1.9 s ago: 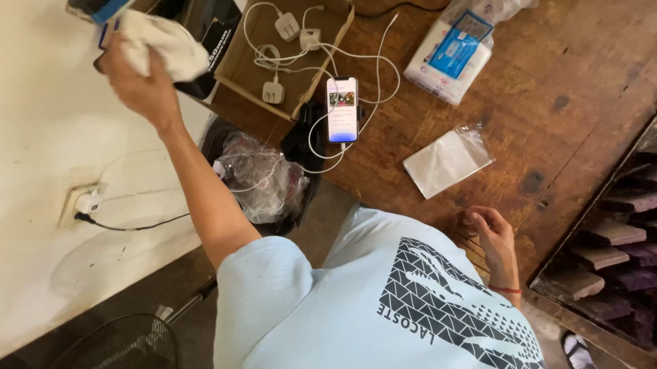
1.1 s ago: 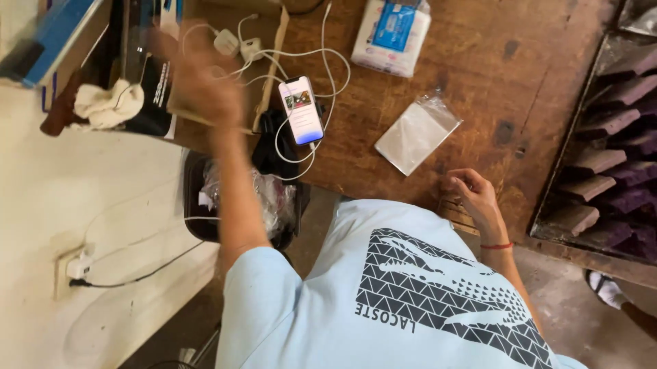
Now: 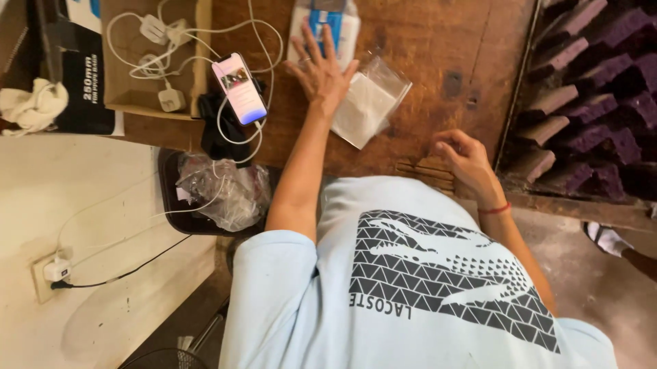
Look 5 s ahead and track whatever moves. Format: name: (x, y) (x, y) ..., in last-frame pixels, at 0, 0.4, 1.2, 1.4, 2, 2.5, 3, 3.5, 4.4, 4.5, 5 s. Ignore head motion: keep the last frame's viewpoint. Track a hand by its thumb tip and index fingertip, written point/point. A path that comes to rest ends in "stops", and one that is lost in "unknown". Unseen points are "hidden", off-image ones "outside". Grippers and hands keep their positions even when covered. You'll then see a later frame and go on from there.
pack of plastic bags with blue label: (324, 31) (312, 45) stops
bunch of loose clear plastic bags: (370, 100) (379, 102) (526, 109) (506, 114) (485, 68) (471, 103) (435, 123) stops
purple cake slice: hidden hidden hidden hidden hidden hidden hidden hidden (557, 80) (544, 70) (497, 90)
small clear plastic bag: hidden hidden hidden hidden hidden hidden (587, 87) (569, 94) (449, 67) (466, 74) (487, 96)
left hand: (357, 62)/(323, 24) (383, 108)/(365, 79) (485, 123)/(494, 83) (466, 79)/(507, 91) (467, 75)/(472, 65) (547, 87)/(527, 81) (491, 39)/(493, 41) (519, 83)/(521, 85) (446, 69)/(468, 43) (459, 81)/(481, 44) (492, 96)/(548, 58)
right hand: (438, 145)/(435, 140) (443, 145)/(442, 139) (544, 131)/(545, 117) (529, 140)/(532, 126) (498, 119)/(505, 99) (533, 87)/(514, 93) outside/(638, 113) (634, 120)/(648, 115) (567, 85)/(600, 73) (556, 90)/(588, 70) (503, 103)/(517, 83)

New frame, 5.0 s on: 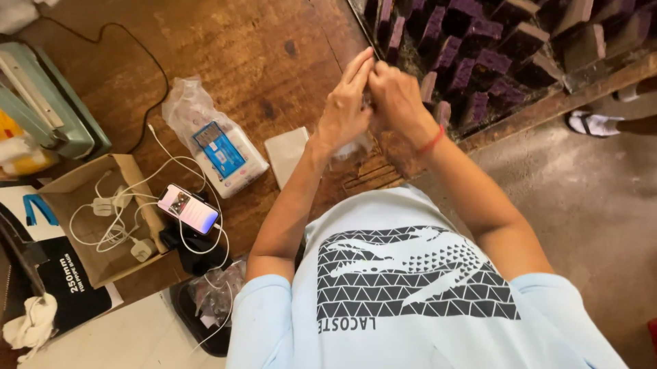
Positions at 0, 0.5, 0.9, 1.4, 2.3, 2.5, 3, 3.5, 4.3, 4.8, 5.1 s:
purple cake slice: (368, 92) (352, 100) (352, 103) (353, 107) (329, 106) (315, 98) (304, 69) (296, 45) stops
small clear plastic bag: (364, 100) (354, 89) (365, 72) (351, 107) (329, 106) (314, 96) (304, 68) (296, 45) stops
small clear plastic bag: hidden hidden hidden hidden hidden hidden (303, 146) (309, 173) (309, 127) (279, 66) (320, 58)
left hand: (358, 102)/(369, 57) (343, 84)/(344, 60) (346, 86)/(350, 82) (348, 94)/(354, 98) (315, 84)/(317, 85) (298, 78)/(284, 63) (278, 128)/(276, 122) (288, 159)/(290, 160) (302, 128)/(301, 124) (271, 54)/(273, 50) (298, 71)/(297, 60)
right hand: (377, 99)/(373, 81) (383, 85)/(384, 75) (404, 78)/(401, 76) (360, 95)/(354, 86) (345, 93)/(344, 92) (332, 69)/(329, 72) (276, 32)/(272, 33) outside outside (274, 38)/(272, 40) (343, 32)/(345, 36)

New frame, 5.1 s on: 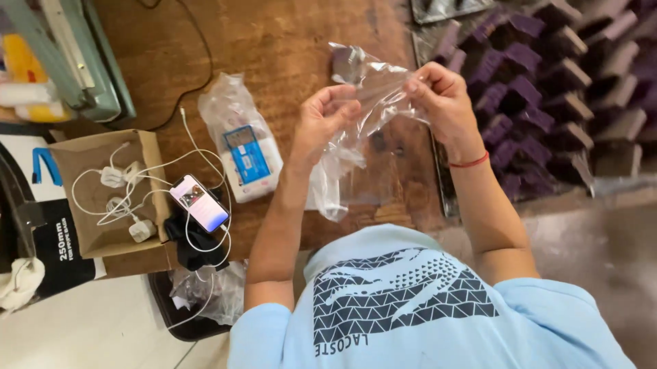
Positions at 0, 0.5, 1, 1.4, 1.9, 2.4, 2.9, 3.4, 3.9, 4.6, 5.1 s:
purple cake slice: hidden hidden (484, 204) (462, 177) (435, 143) (424, 156) (418, 159) (403, 150) (395, 170) (352, 139) (355, 115)
small clear plastic bag: (378, 100) (411, 146) (401, 192) (402, 170) (388, 175) (415, 158) (421, 151) (401, 152) (392, 165) (352, 139) (355, 117)
left hand: (351, 106)/(353, 93) (382, 133)/(384, 128) (395, 169)/(396, 171) (388, 157)/(388, 148) (407, 149)/(419, 115) (408, 169)/(424, 132) (408, 133)/(402, 130) (398, 129)/(401, 139) (396, 149)/(395, 143) (337, 120)/(332, 109) (427, 166)/(431, 164)
right hand: (410, 85)/(411, 89) (448, 140)/(449, 142) (414, 171)/(416, 171) (452, 151)/(481, 135) (440, 157)/(456, 139) (419, 156)/(429, 154) (444, 142)/(442, 145) (415, 161)/(411, 157) (401, 144)/(395, 140) (416, 143)/(419, 132) (465, 151)/(463, 142)

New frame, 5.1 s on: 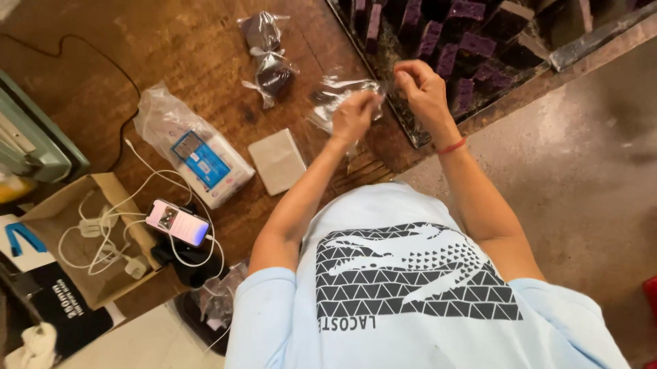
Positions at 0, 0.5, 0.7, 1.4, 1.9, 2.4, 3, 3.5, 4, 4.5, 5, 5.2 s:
purple cake slice: (425, 108) (425, 108) (425, 108) (427, 108) (427, 108) (391, 80) (366, 99) (357, 88) (351, 104) (336, 113) (359, 135) (375, 139)
small clear plastic bag: (344, 99) (345, 107) (343, 112) (363, 114) (353, 116) (370, 124) (358, 117) (353, 98) (348, 99) (334, 115) (352, 142) (370, 138)
left hand: (376, 103)/(380, 100) (330, 87)/(338, 88) (342, 85)/(341, 88) (364, 98)/(353, 74) (346, 110)/(356, 104) (363, 101)/(367, 78) (360, 110)/(367, 72) (343, 110)/(356, 76) (341, 102)/(343, 99) (323, 102)/(331, 112) (347, 122)/(357, 122) (358, 122)/(358, 122)
right hand: (399, 70)/(394, 63) (356, 82)/(357, 86) (358, 81)/(370, 67) (396, 102)/(407, 94) (412, 100)/(426, 79) (389, 86)/(406, 54) (365, 111)/(366, 74) (369, 90)/(371, 80) (372, 87)/(369, 90) (355, 111)/(349, 107) (359, 120)/(349, 120) (360, 105)/(355, 104)

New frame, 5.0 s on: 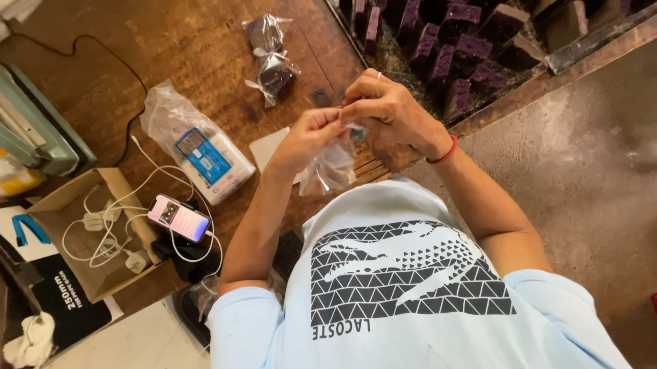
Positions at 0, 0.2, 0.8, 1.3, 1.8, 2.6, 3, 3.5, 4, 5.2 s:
purple cake slice: (356, 131) (372, 135) (344, 112) (342, 120) (347, 126) (254, 79) (227, 87) stops
purple cake slice: hidden hidden (460, 96) (460, 96) (460, 96) (460, 96) (460, 96) (460, 96) (460, 96) (436, 69)
small clear plastic bag: (349, 138) (367, 135) (342, 117) (340, 129) (346, 134) (256, 76) (228, 87) stops
small clear plastic bag: hidden hidden hidden hidden hidden hidden (351, 118) (343, 110) (338, 103) (366, 137)
left hand: (345, 119)/(355, 120) (355, 119)/(355, 119) (334, 89)/(343, 88) (332, 105)/(339, 99) (338, 114)/(344, 110) (275, 92)/(252, 55) (337, 100)/(343, 81) (322, 110)/(316, 106) (321, 107)/(318, 105) (350, 133)/(351, 116)
right hand: (356, 116)/(346, 115) (357, 102)/(352, 100) (347, 92)/(344, 81) (350, 110)/(347, 92) (352, 119)/(352, 108) (332, 97)/(334, 71) (358, 91)/(362, 99) (376, 80)/(380, 92) (375, 94)/(394, 73) (431, 92)/(453, 65)

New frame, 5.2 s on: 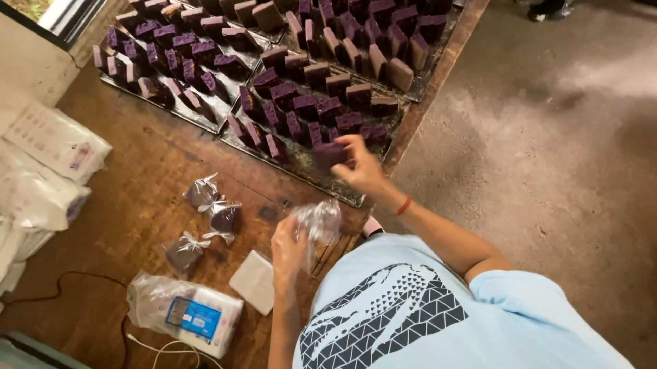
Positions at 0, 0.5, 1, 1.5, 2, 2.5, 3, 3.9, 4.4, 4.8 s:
purple cake slice: (331, 155) (305, 201) (306, 214) (305, 215) (300, 216) (291, 222) (308, 237) (302, 252) (305, 252) (262, 240)
small clear plastic bag: (317, 225) (310, 233) (311, 235) (306, 224) (298, 212) (290, 223) (307, 235) (304, 254) (306, 253) (261, 239)
left hand: (304, 231)/(297, 218) (309, 219)/(300, 197) (309, 228)/(289, 198) (311, 228)/(294, 201) (282, 214)/(279, 209) (278, 218)/(289, 220) (294, 220)/(291, 214) (293, 234)/(296, 232) (292, 237)/(294, 236) (253, 230)/(239, 222)
right hand: (338, 170)/(341, 145) (314, 209)/(307, 184) (315, 222)/(312, 208) (314, 217)/(317, 210) (306, 200)/(312, 198) (302, 233)/(297, 227) (301, 213)/(300, 215) (307, 237)/(302, 234) (316, 237)/(307, 233) (296, 246)/(288, 220)

